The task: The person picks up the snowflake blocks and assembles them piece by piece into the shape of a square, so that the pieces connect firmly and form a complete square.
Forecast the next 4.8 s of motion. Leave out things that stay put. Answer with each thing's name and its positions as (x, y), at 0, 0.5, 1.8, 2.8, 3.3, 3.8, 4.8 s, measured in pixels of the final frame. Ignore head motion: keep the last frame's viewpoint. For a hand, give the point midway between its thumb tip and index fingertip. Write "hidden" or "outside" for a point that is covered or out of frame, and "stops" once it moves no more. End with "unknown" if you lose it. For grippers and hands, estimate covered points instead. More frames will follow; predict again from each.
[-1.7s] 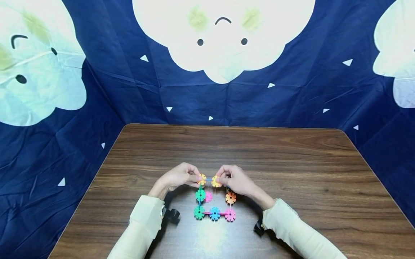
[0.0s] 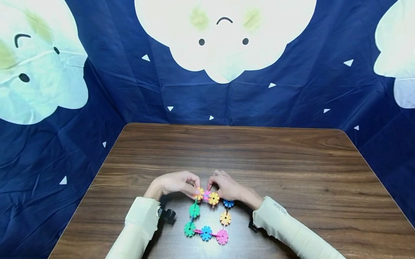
multicolored snowflake block frame: (209, 216) (210, 201) (211, 196) (213, 194) (211, 194) (213, 195) (213, 196)
pink snowflake block: (207, 195) (218, 179) (221, 179) (221, 177) (219, 177) (221, 179) (221, 180)
yellow snowflake block: (213, 199) (212, 183) (213, 179) (212, 176) (211, 177) (212, 179) (213, 180)
left hand: (192, 195) (192, 182) (193, 178) (193, 177) (191, 177) (193, 178) (194, 180)
right hand: (207, 193) (214, 179) (218, 182) (215, 178) (223, 179) stops

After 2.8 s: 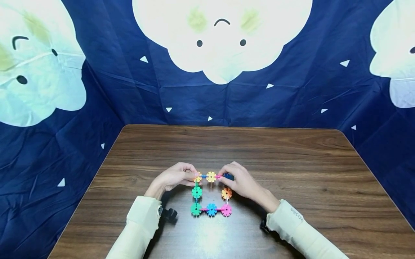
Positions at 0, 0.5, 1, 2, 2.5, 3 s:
right hand: (214, 178) (221, 180) stops

